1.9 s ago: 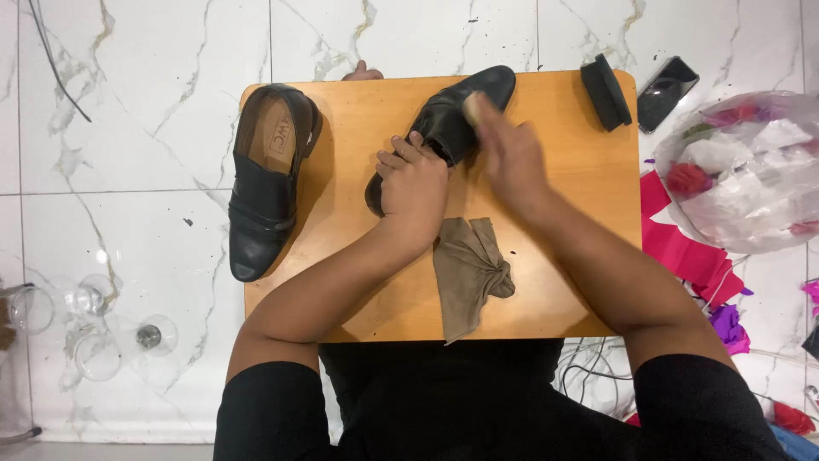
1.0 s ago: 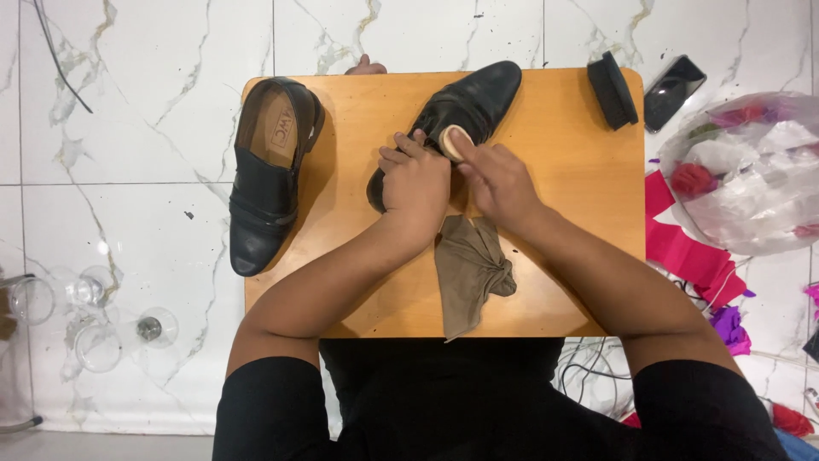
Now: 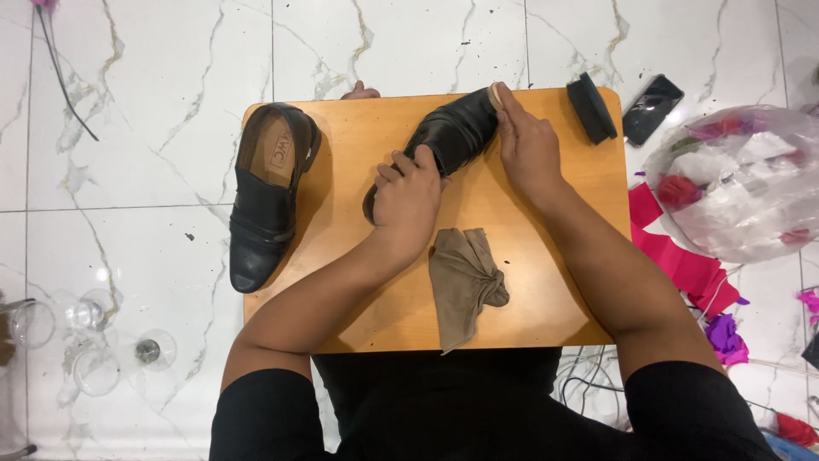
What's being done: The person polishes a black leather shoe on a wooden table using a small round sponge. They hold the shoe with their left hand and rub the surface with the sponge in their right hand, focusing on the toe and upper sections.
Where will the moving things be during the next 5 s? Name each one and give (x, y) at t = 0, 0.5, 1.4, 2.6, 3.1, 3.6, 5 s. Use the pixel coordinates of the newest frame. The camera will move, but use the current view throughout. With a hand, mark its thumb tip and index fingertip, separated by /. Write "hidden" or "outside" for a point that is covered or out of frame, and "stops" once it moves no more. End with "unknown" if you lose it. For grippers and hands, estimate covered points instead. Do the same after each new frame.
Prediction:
small round polishing sponge: (495, 96) (470, 117) (480, 119) (459, 141) (481, 128) (459, 151) (460, 152)
left hand: (439, 179)/(413, 167) (457, 174)/(423, 140) (455, 172)/(423, 140) (452, 177)/(430, 149) (453, 176)/(434, 156) (442, 169)/(430, 165) (455, 191)/(429, 155)
right hand: (503, 114)/(500, 83) (481, 131)/(470, 103) (492, 138)/(480, 106) (469, 163)/(461, 127) (486, 143)/(481, 112) (469, 178)/(461, 139) (470, 176)/(455, 162)

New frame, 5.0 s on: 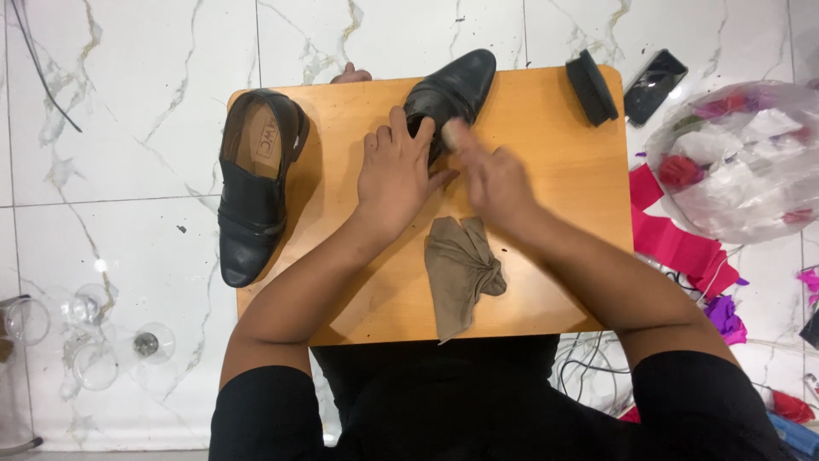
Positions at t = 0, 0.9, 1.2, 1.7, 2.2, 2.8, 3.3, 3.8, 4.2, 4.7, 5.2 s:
black leather shoe: (433, 120) (432, 107) (431, 116) (433, 123) (431, 119) (429, 121) (432, 122) (433, 121) (435, 121) (437, 124) (445, 134)
small round polishing sponge: (453, 133) (464, 111) (473, 105) (464, 130) (480, 98) (488, 89) (463, 118) (488, 89) (493, 87) (471, 121) (508, 77)
right hand: (464, 159)/(448, 144) (463, 140)/(470, 92) (476, 132)/(468, 88) (472, 156)/(465, 122) (487, 123)/(483, 82) (496, 102)/(499, 76) (469, 140)/(466, 102) (495, 111)/(492, 77) (500, 102)/(500, 73) (477, 145)/(475, 109) (510, 100)/(509, 63)

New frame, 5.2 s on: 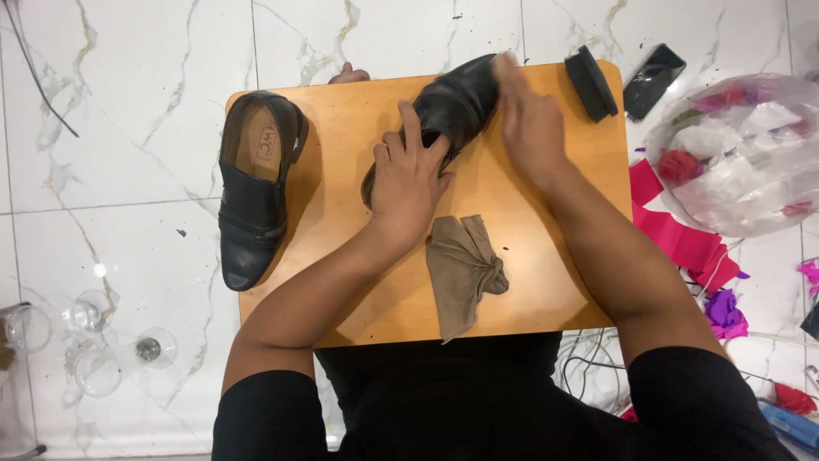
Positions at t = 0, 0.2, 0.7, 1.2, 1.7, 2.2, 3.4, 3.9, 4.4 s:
black leather shoe: (440, 125) (438, 127) (440, 138) (442, 135) (433, 115) (432, 113) (430, 112) (430, 111) (423, 109)
small round polishing sponge: (503, 67) (471, 96) (487, 84) (474, 115) (453, 136) (478, 90) (445, 122) (477, 86) (442, 118)
left hand: (442, 173)/(425, 138) (448, 171)/(433, 152) (457, 188)/(443, 162) (456, 186)/(438, 163) (445, 170)/(417, 141) (445, 169)/(414, 138) (437, 165)/(408, 134) (444, 166)/(408, 134) (434, 168)/(409, 134)
right hand: (505, 89)/(504, 52) (480, 125)/(472, 85) (499, 101)/(489, 77) (491, 125)/(478, 109) (468, 149)/(455, 128) (483, 105)/(482, 74) (453, 150)/(455, 109) (484, 102)/(485, 69) (449, 144)/(441, 105)

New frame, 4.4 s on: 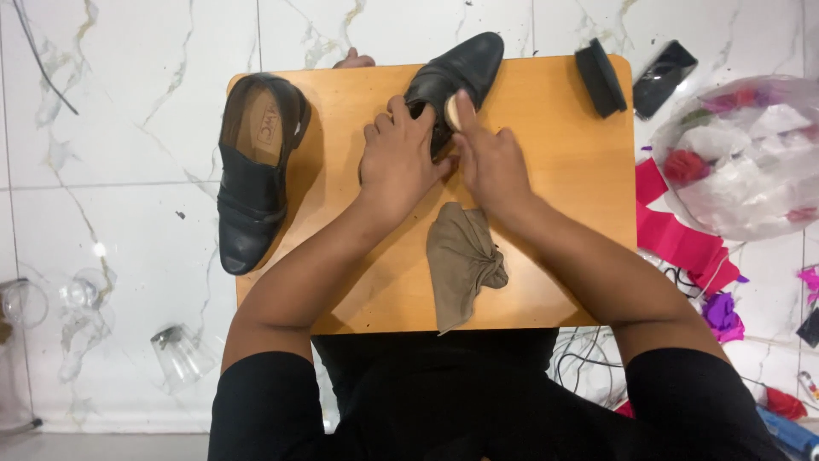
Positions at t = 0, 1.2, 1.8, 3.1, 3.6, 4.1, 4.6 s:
black leather shoe: (435, 101) (452, 93) (432, 95) (438, 112) (412, 139) (412, 139) (429, 116)
small round polishing sponge: (454, 111) (497, 76) (466, 93) (500, 68) (484, 66) (492, 87) (465, 108)
left hand: (442, 162)/(419, 126) (455, 139)/(432, 94) (442, 154)/(429, 104) (423, 156)/(406, 138) (474, 320)/(559, 302) (483, 416)/(574, 433) (446, 173)/(425, 68)
right hand: (459, 139)/(455, 98) (502, 94)/(500, 60) (473, 119)/(471, 81) (501, 63)/(510, 133) (487, 93)/(490, 51) (495, 111)/(494, 71) (467, 135)/(459, 89)

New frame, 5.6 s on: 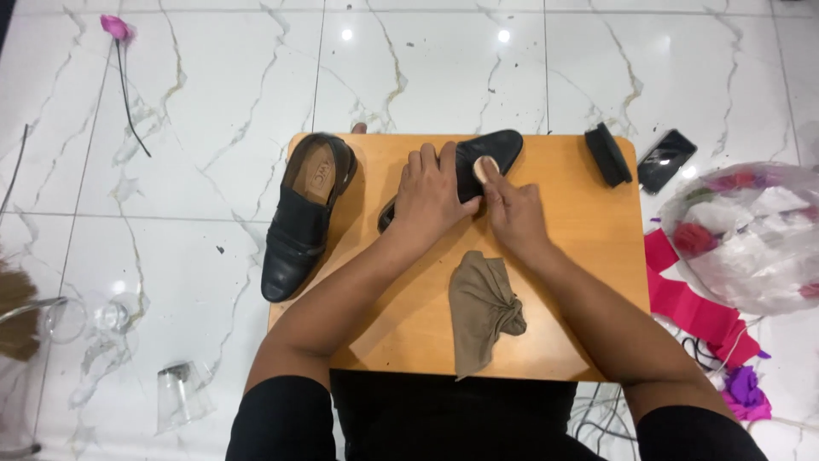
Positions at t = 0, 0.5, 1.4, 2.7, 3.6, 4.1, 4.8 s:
small round polishing sponge: (484, 169) (513, 143) (524, 152) (508, 148) (440, 245) (511, 143) (455, 228)
left hand: (474, 202)/(448, 146) (475, 198)/(449, 145) (454, 217)/(445, 156) (446, 175)/(444, 164) (446, 173)/(446, 168) (447, 177)/(449, 175) (446, 180)/(451, 177)
right hand: (491, 190)/(483, 165) (516, 159)/(512, 126) (522, 165)/(527, 142) (509, 161)/(516, 148) (435, 258)/(434, 247) (516, 154)/(517, 167) (461, 227)/(460, 224)

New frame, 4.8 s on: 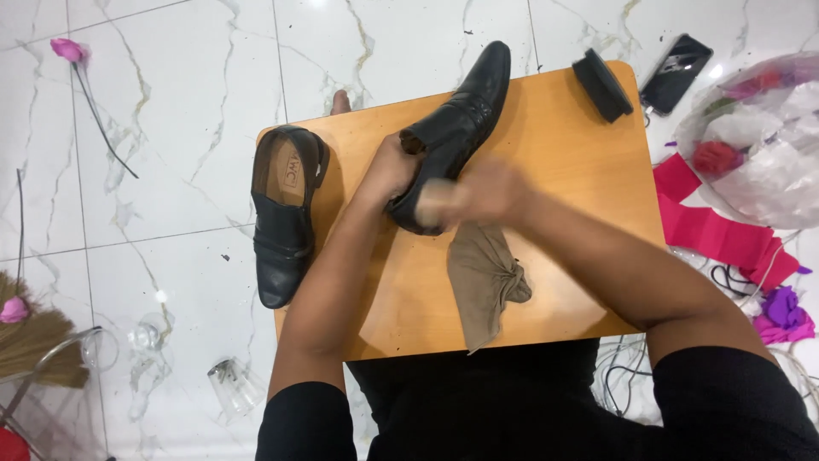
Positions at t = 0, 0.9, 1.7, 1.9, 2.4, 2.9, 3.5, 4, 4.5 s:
black leather shoe: (450, 136) (449, 139) (445, 129) (442, 125) (439, 129) (442, 131) (438, 124) (436, 115) (434, 118)
small round polishing sponge: (434, 202) (513, 74) (484, 105) (447, 169) (456, 130) (485, 82) (483, 88) (506, 50) (444, 119)
left hand: (425, 147)/(430, 142) (426, 151)/(431, 150) (440, 174)/(416, 101) (435, 169)/(415, 104) (434, 173)/(414, 134) (437, 171)/(415, 136) (432, 167)/(408, 133) (431, 159)/(403, 120) (434, 157)/(405, 121)
right hand: (440, 200)/(438, 197) (517, 92)/(521, 66) (491, 125)/(484, 97) (454, 169)/(438, 161) (460, 151)/(459, 151) (489, 103)/(477, 78) (486, 115)/(476, 121) (512, 78)/(506, 40) (462, 134)/(456, 138)

